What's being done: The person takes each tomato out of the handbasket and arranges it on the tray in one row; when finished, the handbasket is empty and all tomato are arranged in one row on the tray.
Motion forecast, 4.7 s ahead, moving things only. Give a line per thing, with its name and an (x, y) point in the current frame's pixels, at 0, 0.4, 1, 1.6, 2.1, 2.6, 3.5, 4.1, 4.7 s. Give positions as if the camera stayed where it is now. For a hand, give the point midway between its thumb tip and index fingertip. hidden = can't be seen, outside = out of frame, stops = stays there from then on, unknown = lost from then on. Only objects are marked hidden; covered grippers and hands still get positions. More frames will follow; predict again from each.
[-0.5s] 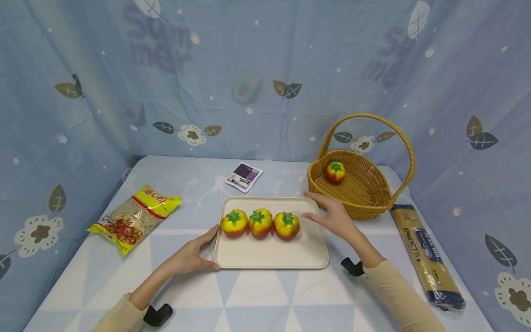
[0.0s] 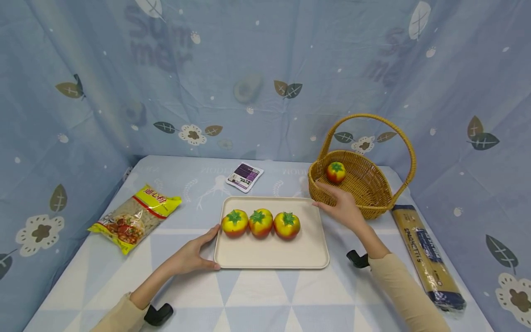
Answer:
right hand: (313, 194) (319, 189) (330, 174) (336, 164) (336, 163) (336, 165) (335, 166) (337, 164) (339, 165)

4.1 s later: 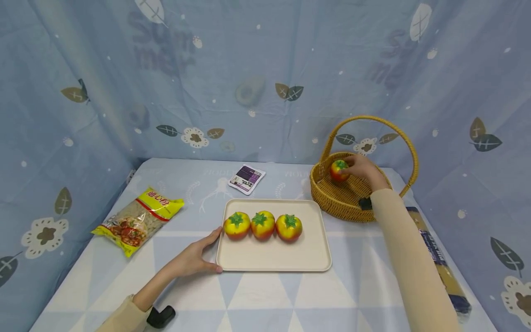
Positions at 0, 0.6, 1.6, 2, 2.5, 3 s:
red and yellow tomato with green top: (339, 170) (341, 170) (340, 176) (335, 188) (326, 205) (319, 221)
right hand: (339, 166) (341, 166) (343, 176) (338, 189) (330, 206) (322, 220)

